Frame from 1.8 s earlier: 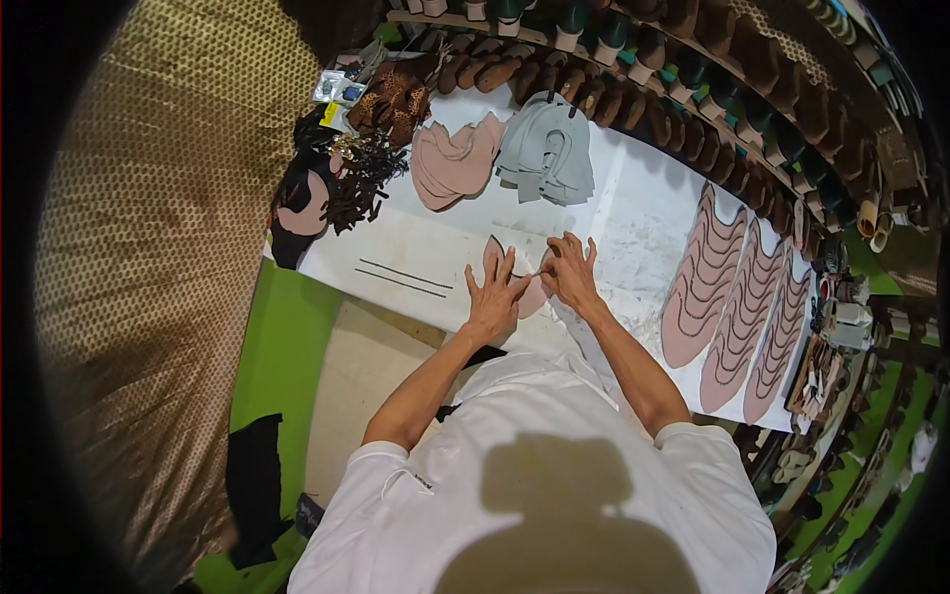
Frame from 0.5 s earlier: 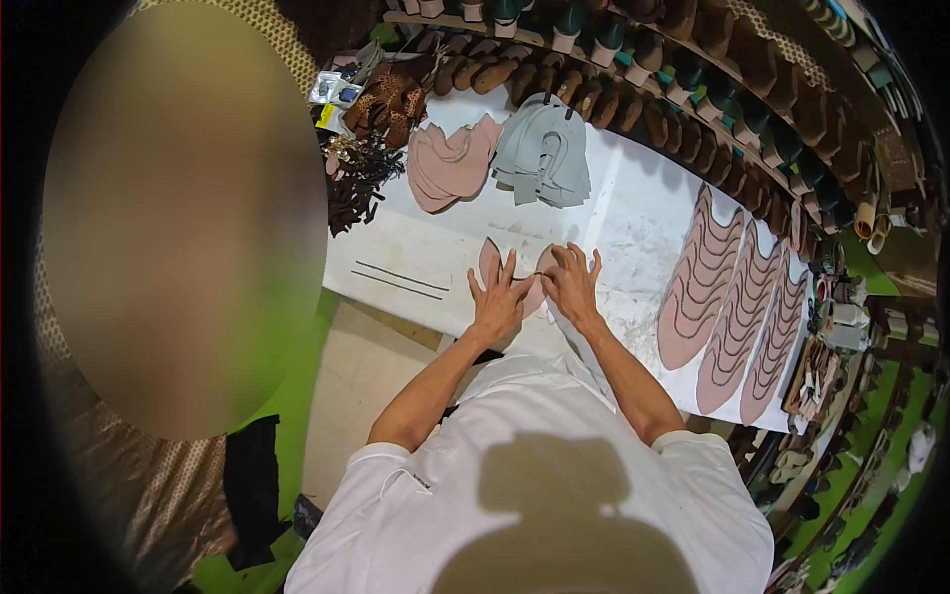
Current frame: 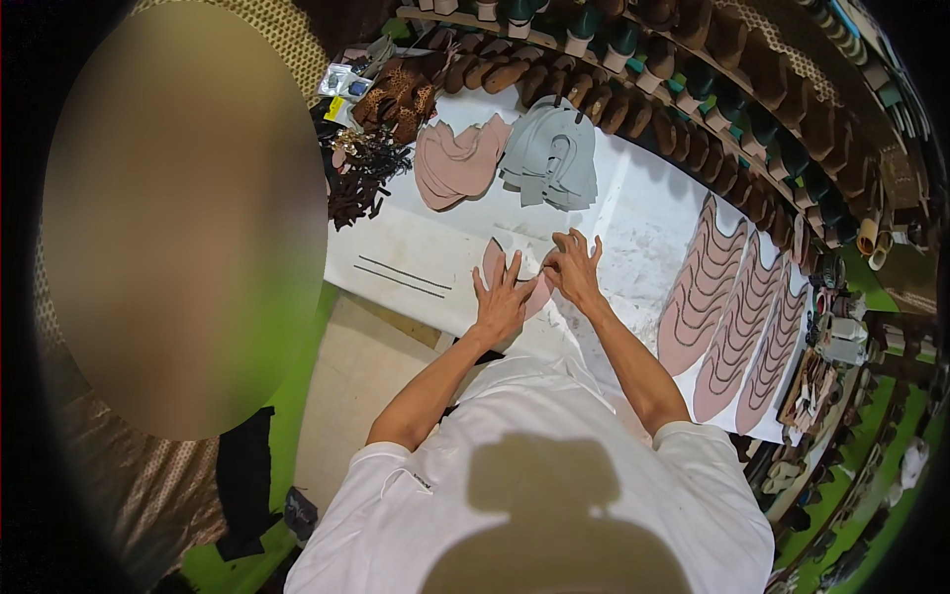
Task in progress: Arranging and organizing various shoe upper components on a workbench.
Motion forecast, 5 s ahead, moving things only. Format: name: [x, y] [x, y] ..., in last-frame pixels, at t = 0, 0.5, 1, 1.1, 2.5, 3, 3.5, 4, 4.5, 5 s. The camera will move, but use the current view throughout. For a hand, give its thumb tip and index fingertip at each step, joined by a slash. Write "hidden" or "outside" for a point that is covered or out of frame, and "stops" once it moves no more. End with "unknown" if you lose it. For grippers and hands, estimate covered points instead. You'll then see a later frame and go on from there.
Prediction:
thin black trim strip: [527, 279] [529, 280] [529, 279] [528, 279] [532, 275] [533, 269] [535, 267] stops
left hand: [519, 304]/[536, 280] [519, 304]/[538, 280] [521, 305]/[541, 275] [521, 306]/[540, 276] [522, 304]/[542, 272] [521, 301]/[542, 268] [529, 289]/[541, 269] stops
right hand: [549, 272]/[548, 268] [549, 270]/[548, 267] [552, 263]/[554, 261] [550, 263]/[552, 260] [551, 257]/[553, 254] stops

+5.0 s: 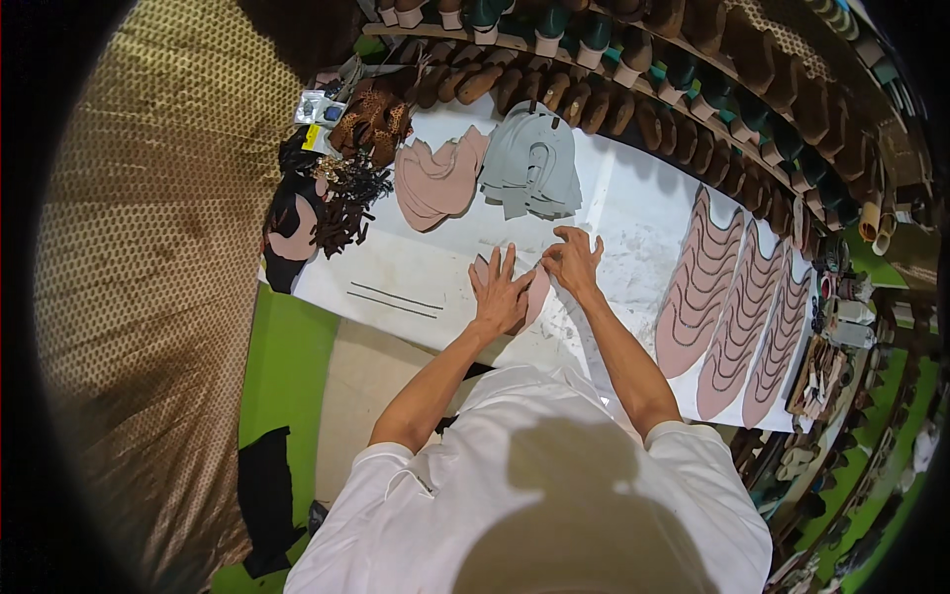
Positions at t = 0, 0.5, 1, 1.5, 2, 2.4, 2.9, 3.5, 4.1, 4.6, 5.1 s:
pink shoe upper piece: [534, 303] [533, 301] [518, 310] [521, 311] [522, 310] [523, 310] [522, 310] [517, 311] [502, 310] [497, 303] [496, 300]
thin black trim strip: [528, 273] [529, 271] [515, 294] [512, 292] [511, 291] [511, 291] [510, 293] [513, 293] [505, 292] [502, 289] [503, 283]
left hand: [521, 297]/[532, 276] [521, 298]/[533, 273] [503, 318]/[502, 292] [507, 317]/[517, 295] [507, 318]/[519, 295] [508, 318]/[519, 293] [508, 320]/[520, 294] [508, 317]/[507, 284] [491, 311]/[487, 283] [482, 291]/[493, 276] [480, 288]/[497, 277]
right hand: [545, 263]/[547, 260] [552, 274]/[545, 260] [542, 295]/[532, 279] [536, 292]/[531, 286] [535, 288]/[531, 289] [534, 290]/[532, 289] [536, 299]/[527, 288] [534, 301]/[526, 286] [514, 304]/[511, 293] [506, 303]/[504, 295] [507, 299]/[506, 286]

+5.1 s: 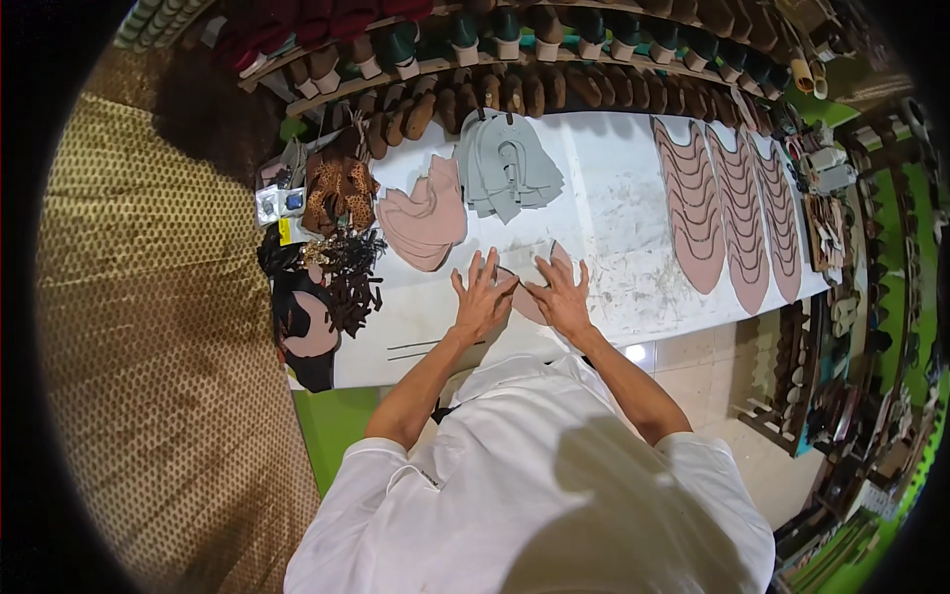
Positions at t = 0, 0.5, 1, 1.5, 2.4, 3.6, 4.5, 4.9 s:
pink shoe upper piece: [527, 301] [528, 301] [526, 298] [538, 301] [558, 300] [696, 329] [698, 289] [699, 290]
thin black trim strip: [525, 284] [528, 280] [527, 281] [536, 289] [551, 288] [695, 317] [696, 277] [697, 277]
right hand: [537, 296]/[531, 285] [533, 296]/[526, 288] [532, 292]/[522, 279] [567, 280]/[581, 265] [590, 269]/[591, 267] [719, 307]/[720, 302] [711, 271]/[711, 268] [711, 274]/[712, 269]

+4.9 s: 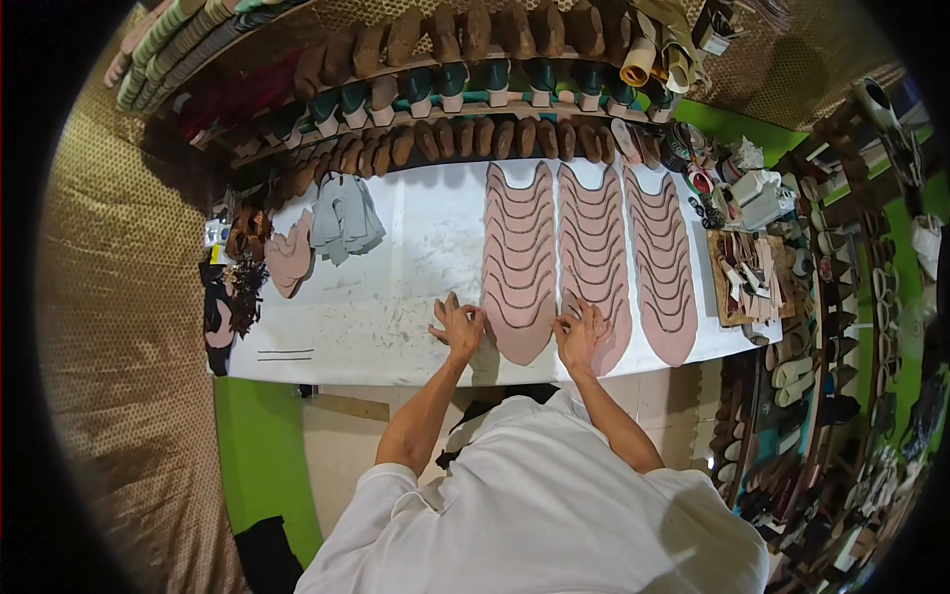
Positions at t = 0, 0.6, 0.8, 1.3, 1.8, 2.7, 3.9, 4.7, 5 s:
pink shoe upper piece: [289, 261] [289, 261] [289, 261] [289, 261] [289, 261] [289, 261] [289, 261] [275, 250] [272, 215]
left hand: [482, 315]/[478, 314] [506, 341]/[494, 324] [479, 346]/[468, 321] [373, 370]/[358, 344] unknown
right hand: [554, 326]/[559, 321] [539, 342]/[549, 321] [532, 332]/[544, 308] [417, 353]/[426, 334] [489, 324]/[517, 300] [505, 260]/[524, 234] [333, 287]/[328, 277] [285, 207]/[286, 202] [290, 221]/[288, 215]

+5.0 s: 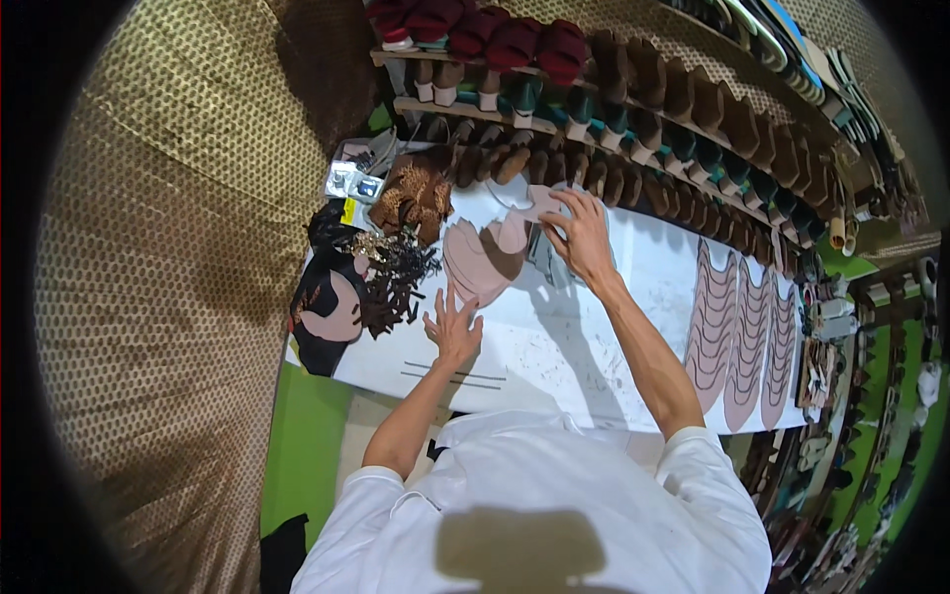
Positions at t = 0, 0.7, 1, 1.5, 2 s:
pink shoe upper piece: [531, 212] [558, 377] stops
thin black trim strip: [459, 373] [459, 373] [454, 370] [446, 371] [556, 383]
left hand: [480, 321]/[478, 303] [475, 373]/[468, 353] [474, 374]/[473, 362] [503, 382]/[507, 367] [523, 378]/[525, 373]
right hand: [548, 229]/[546, 221] [568, 401]/[566, 394] [524, 386]/[525, 380] [509, 375]/[511, 370] [595, 399]/[598, 399]

